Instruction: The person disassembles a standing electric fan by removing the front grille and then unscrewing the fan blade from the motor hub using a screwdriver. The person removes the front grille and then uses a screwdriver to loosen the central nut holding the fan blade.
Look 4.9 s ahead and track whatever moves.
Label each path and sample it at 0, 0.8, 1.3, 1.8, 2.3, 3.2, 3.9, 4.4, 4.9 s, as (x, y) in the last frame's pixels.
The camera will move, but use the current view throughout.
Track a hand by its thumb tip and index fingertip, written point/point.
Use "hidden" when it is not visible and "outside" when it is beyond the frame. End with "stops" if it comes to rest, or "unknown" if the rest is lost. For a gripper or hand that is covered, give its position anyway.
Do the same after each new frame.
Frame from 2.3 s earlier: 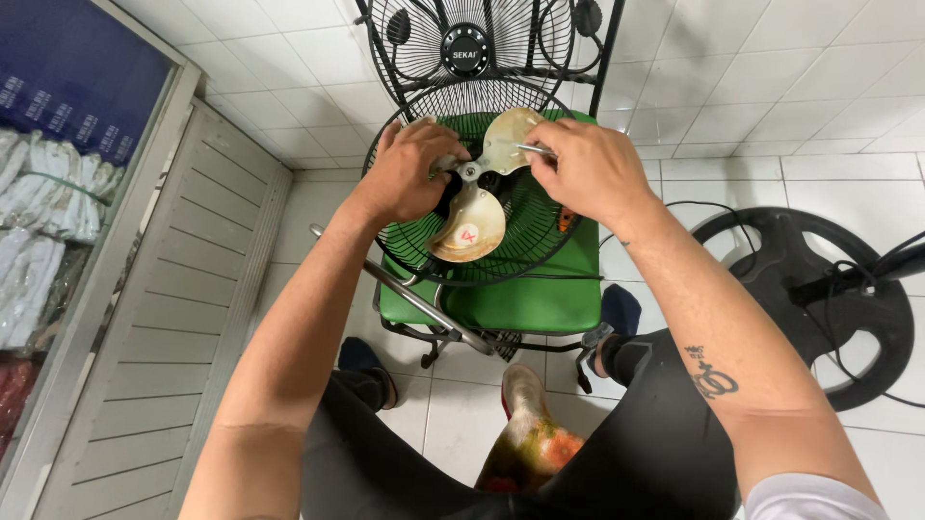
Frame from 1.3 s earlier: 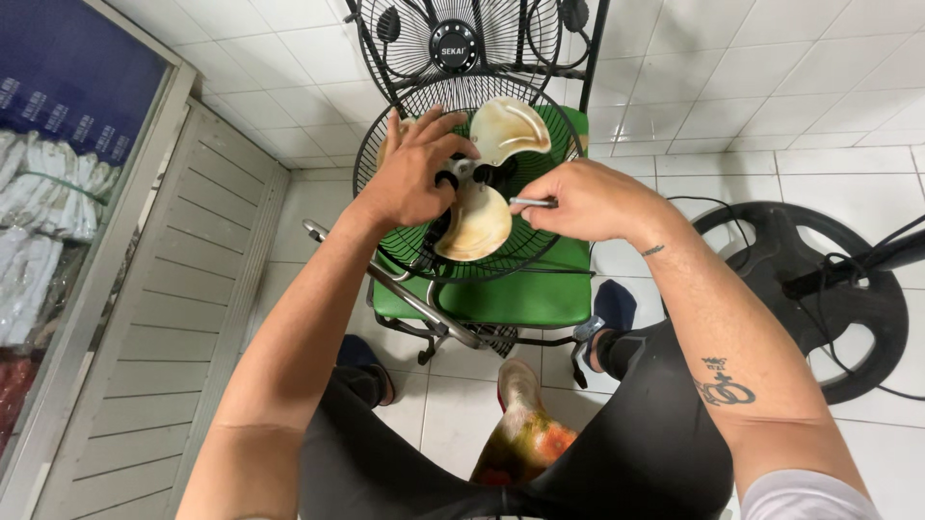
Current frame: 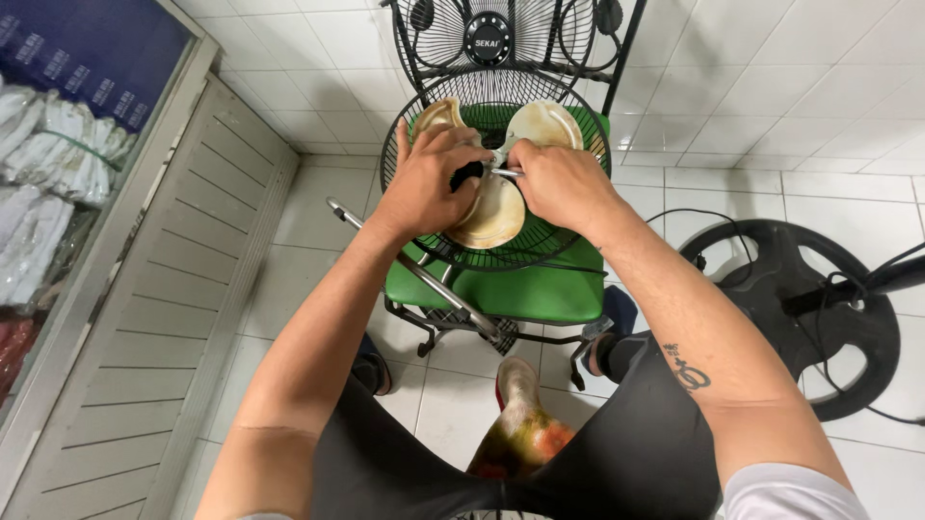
black-handled screwdriver: (512, 173) (587, 132) (559, 146) (553, 178) (544, 126) (532, 153) stops
left hand: (472, 186)/(489, 156) (487, 204)/(478, 149) (511, 216)/(475, 153) (514, 143)/(514, 131) (481, 108)/(486, 110) (484, 124)/(492, 123) (495, 130)/(503, 129) (488, 126)/(497, 129) (490, 123)/(500, 136)
right hand: (519, 175)/(522, 166) (568, 138)/(575, 143) (536, 153)/(537, 160) (522, 143)/(524, 153) (532, 132)/(521, 124) (524, 156)/(527, 147) (519, 161)/(532, 143) (518, 167)/(528, 126) (514, 173)/(509, 118)

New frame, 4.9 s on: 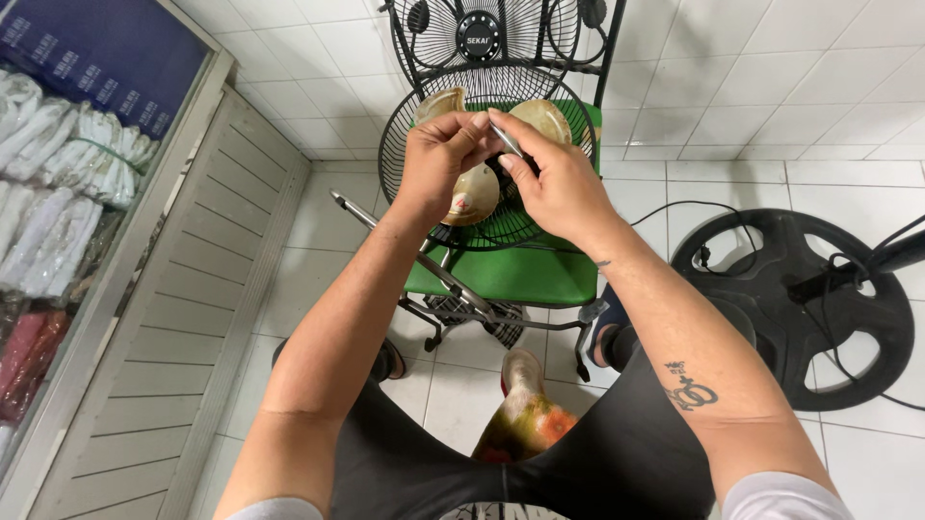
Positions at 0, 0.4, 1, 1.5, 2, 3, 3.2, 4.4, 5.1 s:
black-handled screwdriver: (516, 149) (523, 145) (518, 170) (511, 171) (510, 168) (501, 162) stops
left hand: (479, 117)/(490, 130) (488, 118)/(496, 123) (462, 164)/(477, 138) stops
right hand: (502, 162)/(494, 110) (511, 152)/(498, 110) (524, 179)/(498, 160) (514, 177)/(495, 160) (515, 175)/(501, 158) (509, 165)/(514, 163) stops

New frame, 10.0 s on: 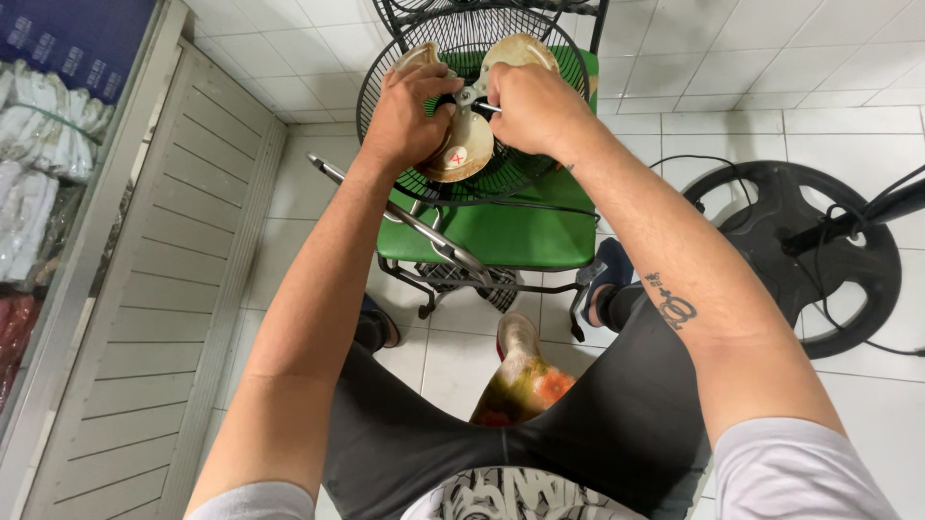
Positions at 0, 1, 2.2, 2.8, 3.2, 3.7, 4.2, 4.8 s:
right hand: (497, 117)/(496, 100) (492, 103)/(500, 95) (493, 107)/(498, 105) (489, 106)/(494, 99) (505, 120)/(496, 102) (517, 128)/(516, 116) (514, 133)/(509, 112) (506, 128)/(509, 111)

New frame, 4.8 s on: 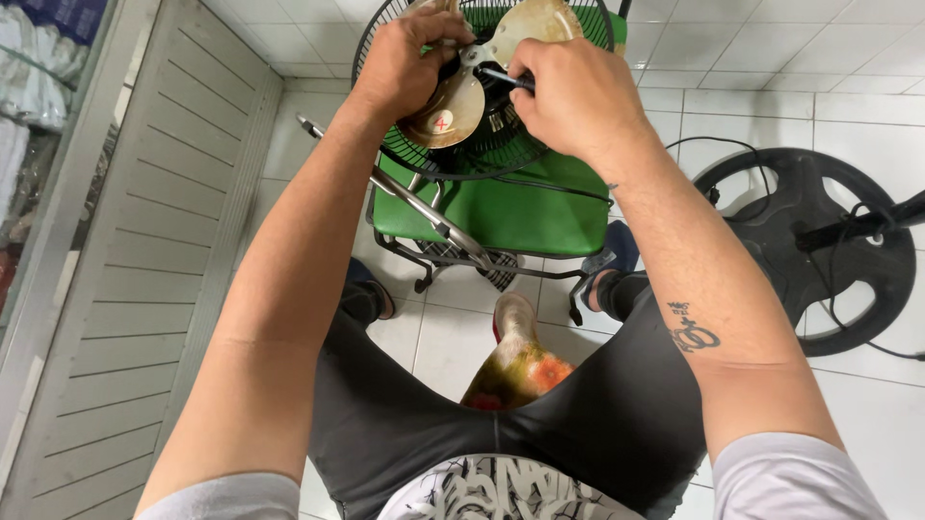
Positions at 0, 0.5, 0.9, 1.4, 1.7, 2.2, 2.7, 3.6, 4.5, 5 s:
left hand: (448, 53)/(465, 35) (454, 49)/(466, 32) (455, 50)/(468, 33) (450, 48)/(465, 34) (460, 55)/(464, 37) (465, 56)/(465, 35) (465, 57)/(464, 35) (483, 66)/(460, 41) (477, 53)/(468, 38) (478, 54)/(467, 38)

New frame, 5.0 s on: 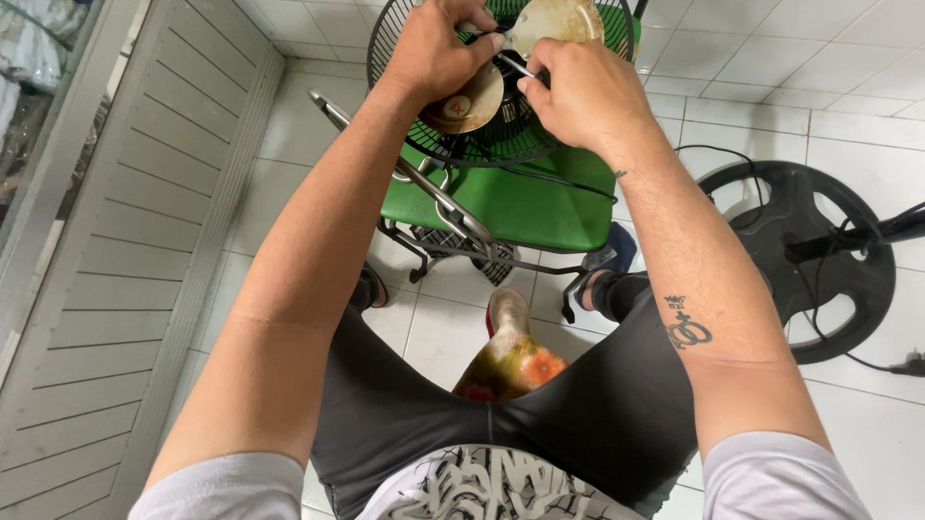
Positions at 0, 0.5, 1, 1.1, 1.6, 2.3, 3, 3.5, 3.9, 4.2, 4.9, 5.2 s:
black-handled screwdriver: (525, 72) (515, 66) (525, 76) (527, 79) (511, 76) (515, 78) (514, 78) (518, 77) (526, 47) (514, 68) (536, 52) (539, 45)
left hand: (496, 43)/(485, 26) (497, 44)/(486, 28) (501, 58)/(482, 20) (506, 75)/(476, 15) (502, 106)/(480, 35) (499, 95)/(474, 35) (503, 97)/(477, 38) (504, 102)/(477, 40) (519, 128)/(468, 39) (515, 125)/(466, 38) (508, 138)/(474, 40) (475, 123)/(460, 47)
right hand: (523, 87)/(537, 75) (523, 77)/(538, 83) (524, 88)/(534, 75) (526, 88)/(533, 74) (513, 88)/(521, 79) (517, 88)/(520, 77) (518, 86)/(521, 81) (518, 87)/(526, 76) (520, 72)/(524, 55) (527, 82)/(500, 60) (545, 72)/(526, 57) (541, 64)/(548, 38)

